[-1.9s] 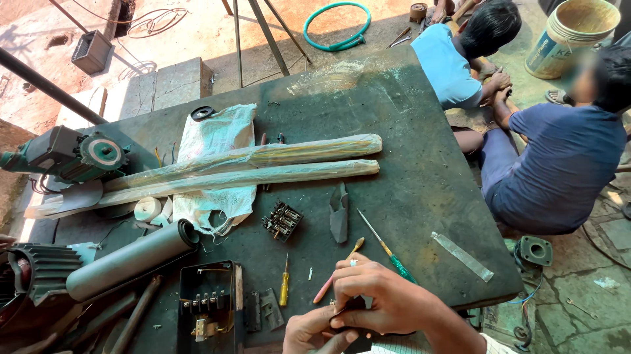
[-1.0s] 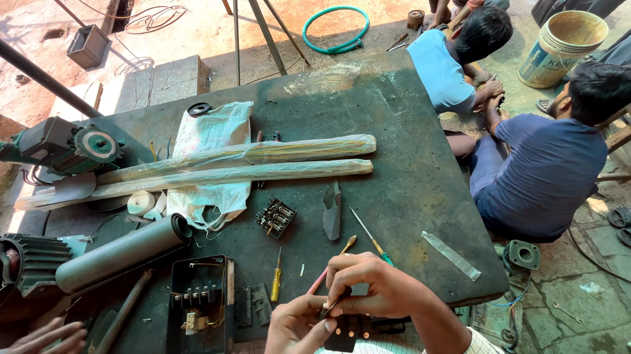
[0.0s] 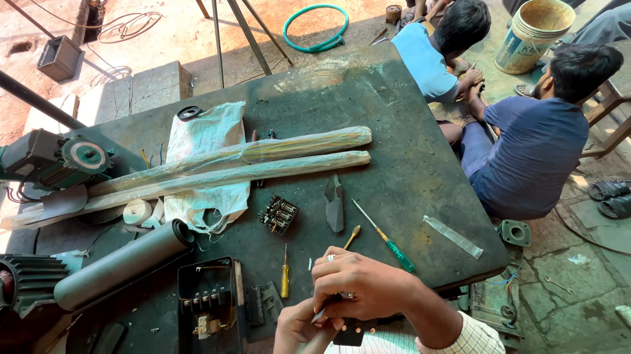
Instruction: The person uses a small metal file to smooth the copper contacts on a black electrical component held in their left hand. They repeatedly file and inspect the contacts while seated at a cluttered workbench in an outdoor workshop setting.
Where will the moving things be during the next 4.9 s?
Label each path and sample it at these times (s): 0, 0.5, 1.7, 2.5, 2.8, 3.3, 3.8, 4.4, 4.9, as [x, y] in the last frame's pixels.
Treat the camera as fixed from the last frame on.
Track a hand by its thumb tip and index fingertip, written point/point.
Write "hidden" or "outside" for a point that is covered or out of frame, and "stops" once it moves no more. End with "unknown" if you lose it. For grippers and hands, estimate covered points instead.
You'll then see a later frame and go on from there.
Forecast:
black contact block with copper contacts: [349, 329] [322, 341] [355, 331] [376, 326] [377, 328] [379, 328] [380, 327] [376, 325] [375, 327]
small flat grey file: [321, 313] [294, 325] [327, 314] [355, 310] [357, 314] [364, 314] [363, 313] [363, 311] [356, 317]
left hand: [335, 318]/[338, 305] [309, 330]/[313, 314] [343, 316]/[344, 300] [366, 315]/[368, 302] [366, 314]/[369, 300] [367, 317]/[370, 301] [367, 314]/[369, 297] [362, 314]/[365, 298] [367, 318]/[368, 300]
right hand: [327, 320]/[328, 311] [290, 338]/[292, 327] [329, 323]/[332, 315] [362, 318]/[361, 308] [364, 323]/[363, 313] [363, 321]/[361, 313] stops

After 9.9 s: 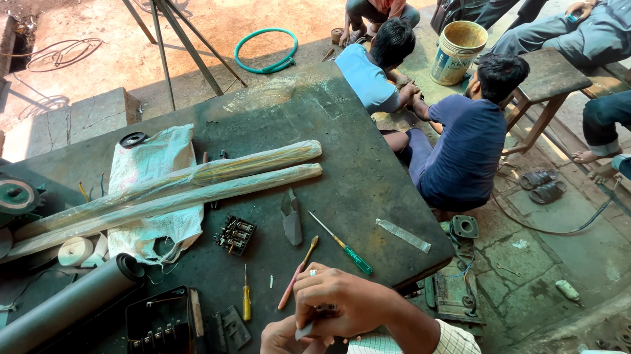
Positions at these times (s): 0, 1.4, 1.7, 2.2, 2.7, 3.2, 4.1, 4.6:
black contact block with copper contacts: [337, 343] [330, 338] [330, 341] [333, 344] [321, 316] [321, 314] [306, 282] [288, 292]
small flat grey file: [305, 329] [311, 327] [314, 328] [310, 333] [360, 253] [351, 252] [316, 248] [304, 261]
left hand: [324, 336]/[327, 317] [316, 332]/[319, 312] [320, 333]/[322, 316] [324, 335]/[326, 318] [312, 319]/[312, 302] [313, 316]/[313, 295] [323, 316]/[289, 262] [296, 292]/[283, 269]
right hand: [314, 335]/[310, 326] [314, 334]/[310, 326] [317, 336]/[311, 328] [317, 341]/[311, 332] [347, 265]/[353, 258] [352, 247]/[344, 250] [325, 251]/[313, 257] [312, 262]/[302, 265]

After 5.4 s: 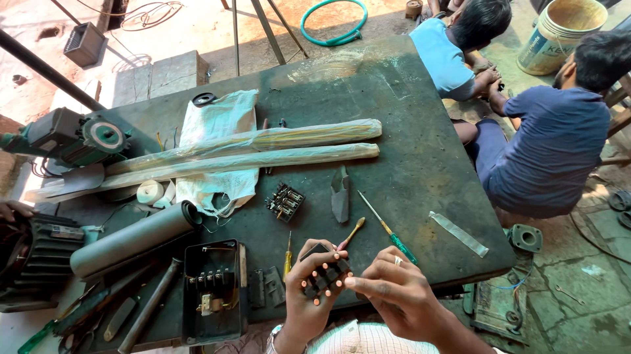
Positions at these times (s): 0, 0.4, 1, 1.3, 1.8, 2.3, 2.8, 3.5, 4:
black contact block with copper contacts: [325, 276] [326, 276] [335, 302] [333, 300] [346, 305] [347, 303] [340, 301] [287, 313] [291, 310]
small flat grey file: [349, 265] [352, 285] [348, 297] [349, 292] [354, 302] [367, 296] [360, 292] [275, 322] [259, 317]
left hand: [348, 277]/[342, 256] [349, 281]/[345, 257] [356, 308]/[354, 288] [355, 304]/[349, 290] [364, 318]/[360, 297] [365, 317]/[364, 297] [351, 311]/[355, 293] [298, 328]/[302, 313] [292, 329]/[297, 316]
right hand: [366, 287]/[352, 278] [363, 299]/[345, 285] [343, 306]/[353, 292] [345, 303]/[357, 292] [352, 313]/[367, 299] [358, 308]/[376, 296] [350, 302]/[369, 290] [272, 325]/[284, 313] [253, 327]/[260, 315]

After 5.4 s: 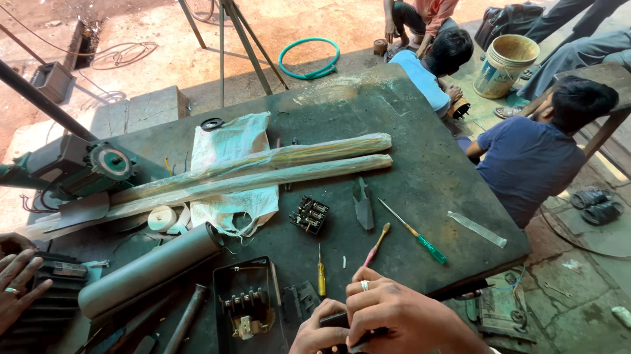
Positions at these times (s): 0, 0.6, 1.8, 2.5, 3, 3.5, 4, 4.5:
black contact block with copper contacts: [340, 330] [381, 307] [431, 291] [428, 303] [425, 307] [420, 304] [421, 303] [426, 308]
small flat grey file: [359, 345] [424, 310] [476, 278] [451, 299] [460, 299] [451, 294] [452, 297] [471, 297]
left hand: [353, 349]/[356, 335] [397, 328]/[399, 314] [446, 303]/[442, 290] [452, 316]/[443, 294] [441, 323]/[437, 301] [435, 317]/[432, 295] [437, 317]/[432, 297] [444, 324]/[441, 303]
right hand: outside/[355, 345] [415, 328]/[417, 317] [473, 291]/[474, 279] [450, 307]/[453, 291] [451, 315]/[452, 299] [450, 305]/[453, 291] [450, 309]/[455, 294] [460, 312]/[465, 298]

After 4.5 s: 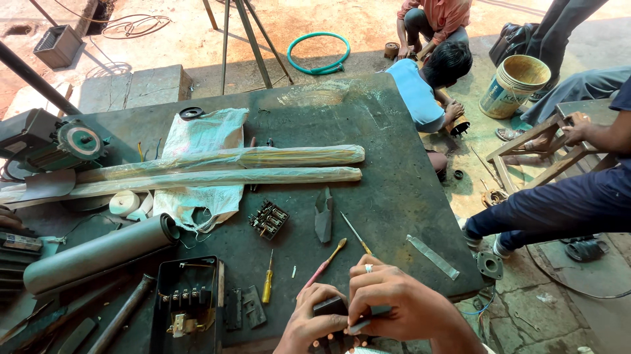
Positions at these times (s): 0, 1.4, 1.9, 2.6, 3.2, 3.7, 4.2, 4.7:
black contact block with copper contacts: [335, 325] [323, 314] [320, 309] [325, 301] [322, 302] [316, 312] [307, 307] [308, 304]
small flat grey file: [360, 325] [351, 323] hidden hidden hidden [337, 306] [340, 297] [350, 283]
left hand: [349, 344]/[350, 322] [340, 331]/[340, 317] [336, 323]/[341, 313] [332, 297]/[332, 290] [336, 318]/[338, 307] [334, 325]/[334, 304] [322, 319]/[323, 294] [321, 313]/[307, 290]
right hand: [347, 338]/[352, 326] [341, 336]/[340, 328] [341, 335]/[345, 328] [334, 317]/[343, 313] [331, 318]/[334, 314] [325, 319]/[325, 307] [332, 295]/[336, 284] [346, 293]/[345, 279]

